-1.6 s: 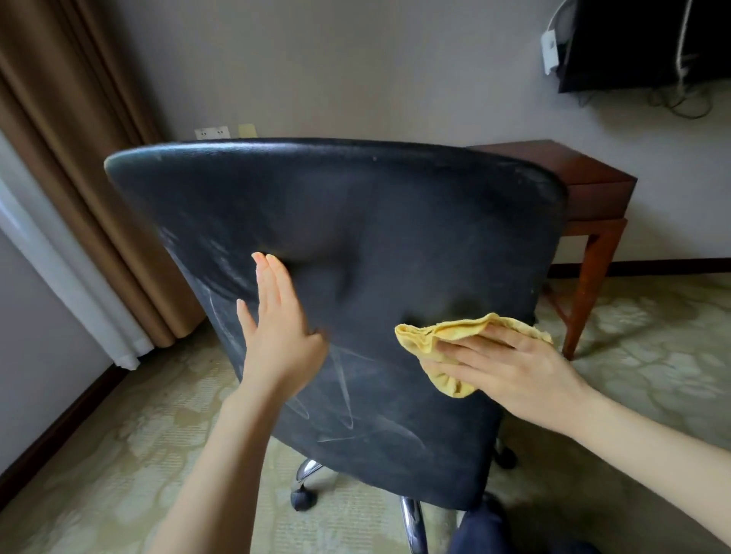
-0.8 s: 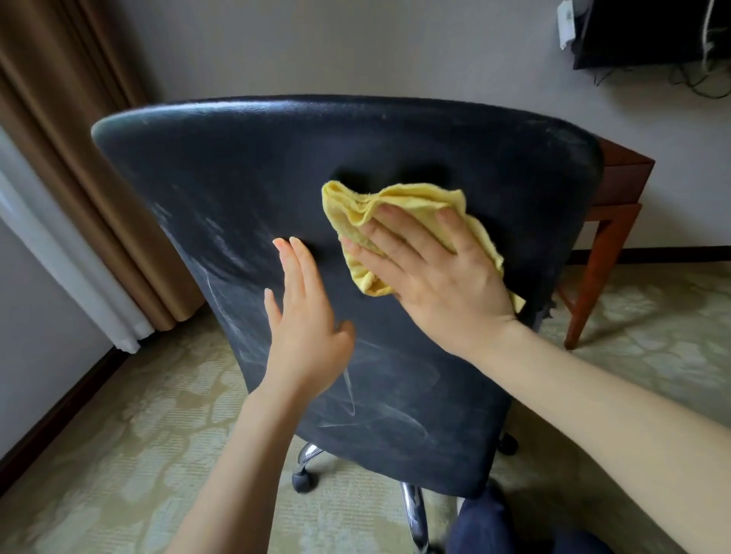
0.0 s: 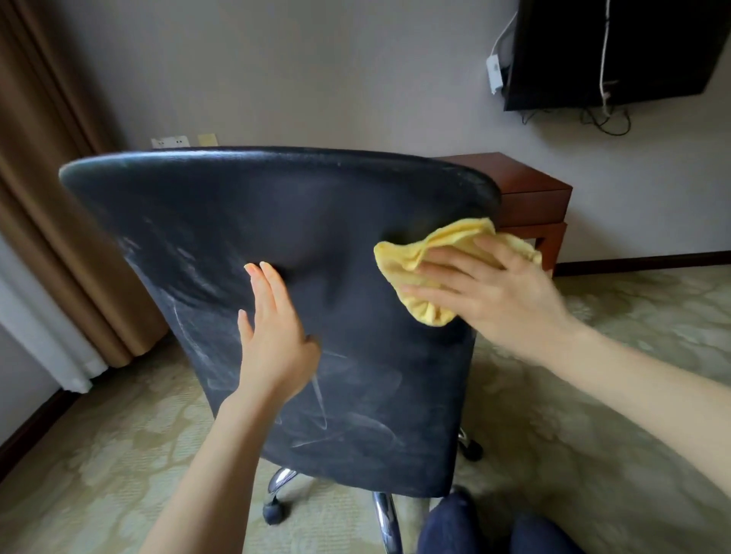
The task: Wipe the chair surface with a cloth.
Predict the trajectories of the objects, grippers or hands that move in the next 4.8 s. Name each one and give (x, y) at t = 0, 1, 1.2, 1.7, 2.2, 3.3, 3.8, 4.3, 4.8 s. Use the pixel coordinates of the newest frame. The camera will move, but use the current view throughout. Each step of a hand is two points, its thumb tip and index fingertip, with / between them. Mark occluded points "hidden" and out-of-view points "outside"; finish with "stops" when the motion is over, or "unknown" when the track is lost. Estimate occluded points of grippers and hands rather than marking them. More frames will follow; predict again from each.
yellow cleaning cloth: (448, 265) (399, 372) (417, 362) (389, 169) (197, 167) (354, 259) (116, 180) (145, 260) (305, 330)
black swivel office chair: (314, 303) (322, 290) (324, 300) (325, 321) (349, 314) (342, 307) (343, 312) (320, 304) (349, 313)
left hand: (307, 328)/(261, 260) (324, 333)/(276, 265) (325, 332)/(278, 265) (328, 336)/(280, 262) (311, 348)/(284, 257) (183, 388)/(126, 343) (173, 383)/(124, 345) (167, 391)/(122, 347) (171, 342)/(103, 287)
right hand: (458, 275)/(410, 267) (410, 387)/(360, 366) (429, 370)/(399, 353) (391, 185)/(331, 169) (190, 212)/(142, 178) (360, 274)/(313, 259) (99, 230)/(57, 204) (145, 290)/(120, 263) (313, 349)/(276, 333)

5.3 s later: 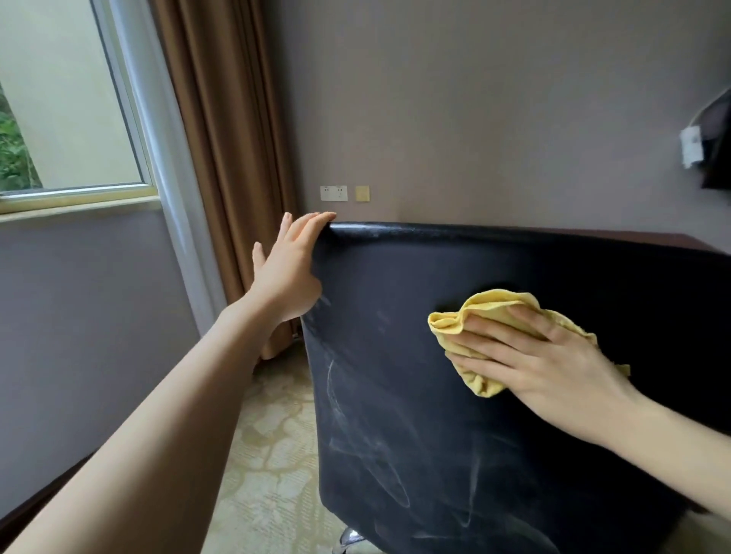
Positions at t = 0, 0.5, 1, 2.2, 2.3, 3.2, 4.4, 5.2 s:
yellow cleaning cloth: (508, 339) (351, 320) (351, 322) (348, 333) (336, 345) (466, 420) (486, 474) (383, 339)
black swivel office chair: (508, 394) (488, 391) (493, 388) (475, 379) (463, 372) (475, 374) (489, 325) (483, 321)
left hand: (294, 278)/(331, 208) (315, 253)/(331, 210) (299, 284)/(329, 205) (298, 280)/(328, 204) (297, 281)/(327, 203) (292, 289)/(321, 206) (404, 531)/(386, 455) outside/(422, 487)
right hand: (506, 350)/(453, 330) (347, 337)/(325, 312) (342, 336)/(321, 312) (337, 353)/(313, 332) (328, 359)/(306, 337) (476, 431)/(425, 411) (511, 503)/(460, 481) (381, 376)/(360, 356)

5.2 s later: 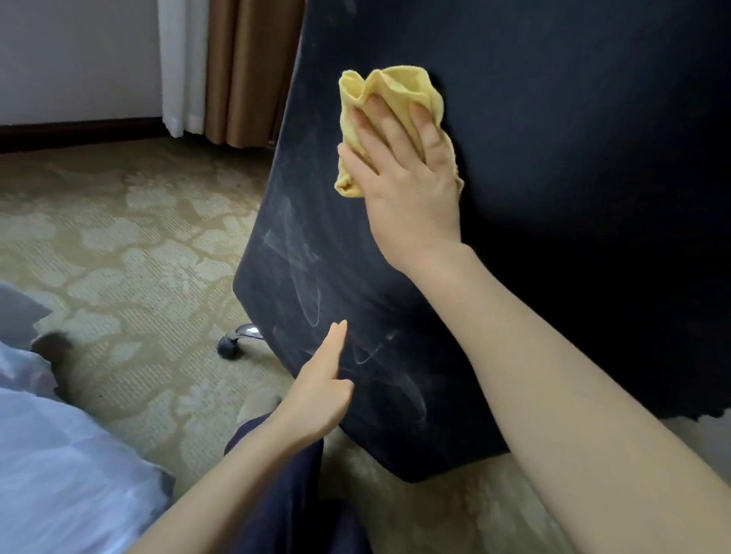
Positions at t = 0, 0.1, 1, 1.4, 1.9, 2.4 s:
yellow cleaning cloth: (394, 131) (369, 166) (546, 320) (487, 122) (355, 275) (548, 349)
black swivel office chair: (491, 206) (484, 206) (513, 203) (492, 212) (457, 217) (497, 219)
left hand: (336, 383)/(342, 313) (325, 377)/(332, 308) (351, 368)/(358, 299) (338, 376)/(346, 308) (308, 352)/(311, 291) (401, 328)/(335, 310)
right hand: (368, 173)/(351, 141) (349, 203)/(331, 168) (540, 340)/(494, 302) (443, 167)/(415, 105) (346, 306)/(312, 267) (549, 364)/(498, 330)

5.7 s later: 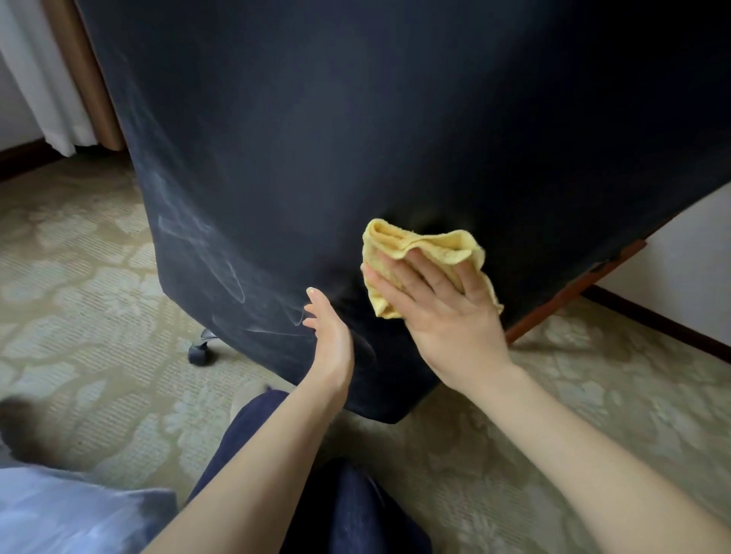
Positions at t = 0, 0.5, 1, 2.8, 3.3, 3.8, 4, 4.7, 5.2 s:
yellow cleaning cloth: hidden hidden (497, 177) (390, 235) (316, 320) (397, 373) (419, 396) (372, 458) (364, 457)
black swivel office chair: hidden hidden (386, 149) (354, 195) (347, 213) (351, 196) (376, 178) stops

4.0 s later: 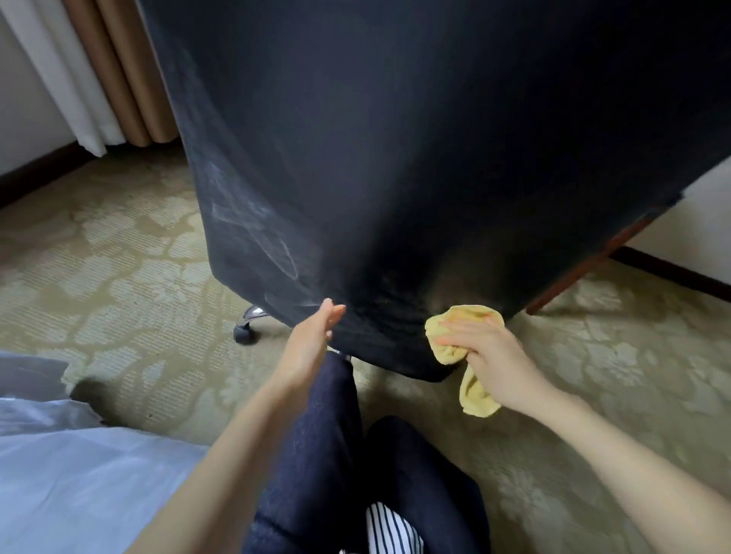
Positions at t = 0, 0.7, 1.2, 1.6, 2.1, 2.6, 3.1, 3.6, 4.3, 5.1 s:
yellow cleaning cloth: (468, 348) (439, 397) (435, 394) (406, 416) (569, 300) (414, 288) (483, 324) (460, 261) (490, 328) (487, 292)
black swivel office chair: (411, 143) (411, 143) (411, 143) (411, 143) (411, 143) (418, 167) (420, 168) (426, 160) (423, 167) (424, 161)
left hand: (329, 298)/(350, 302) (413, 373)/(441, 375) (418, 390)/(422, 382) (415, 374)/(415, 373) (401, 335)/(378, 293) (367, 300)/(332, 245) (373, 297)/(335, 242) (369, 301)/(338, 242) (366, 307)/(334, 246) (379, 308)/(336, 248)
right hand: (469, 345)/(426, 343) (502, 372)/(470, 345) (463, 397)/(494, 356) (447, 401)/(422, 372) (568, 300)/(595, 290) (416, 283)/(402, 278) (473, 319)/(471, 329) (453, 259)/(448, 263) (487, 323)/(489, 332) (481, 283)/(480, 289)

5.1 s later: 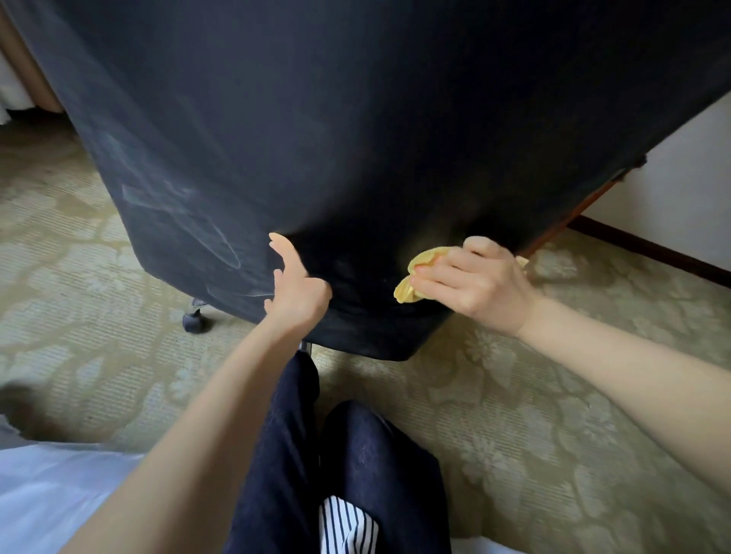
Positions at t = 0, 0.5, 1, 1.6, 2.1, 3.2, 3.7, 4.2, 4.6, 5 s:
yellow cleaning cloth: (434, 272) (403, 311) (339, 181) (335, 301) (335, 258) (226, 250) (271, 207) outside (117, 194) (247, 260)
black swivel office chair: (348, 126) (349, 135) (340, 114) (295, 131) (320, 100) (187, 80) (223, 32) outside (52, 81) (134, 69)
left hand: (321, 296)/(271, 232) (322, 299)/(280, 229) (288, 312)/(274, 235) (273, 295)/(239, 233) (279, 293)/(238, 229) (187, 284)/(140, 225) (188, 290)/(136, 229) (143, 302)/(95, 241) (123, 289)/(78, 236) (144, 252)/(105, 192)
right hand: (428, 263)/(427, 270) (412, 299)/(421, 311) (346, 162)/(347, 184) (334, 294)/(344, 305) (335, 253)/(342, 263) (227, 249)/(238, 253) (266, 202)/(288, 214) outside (127, 174)/(144, 188) (254, 251)/(262, 253)

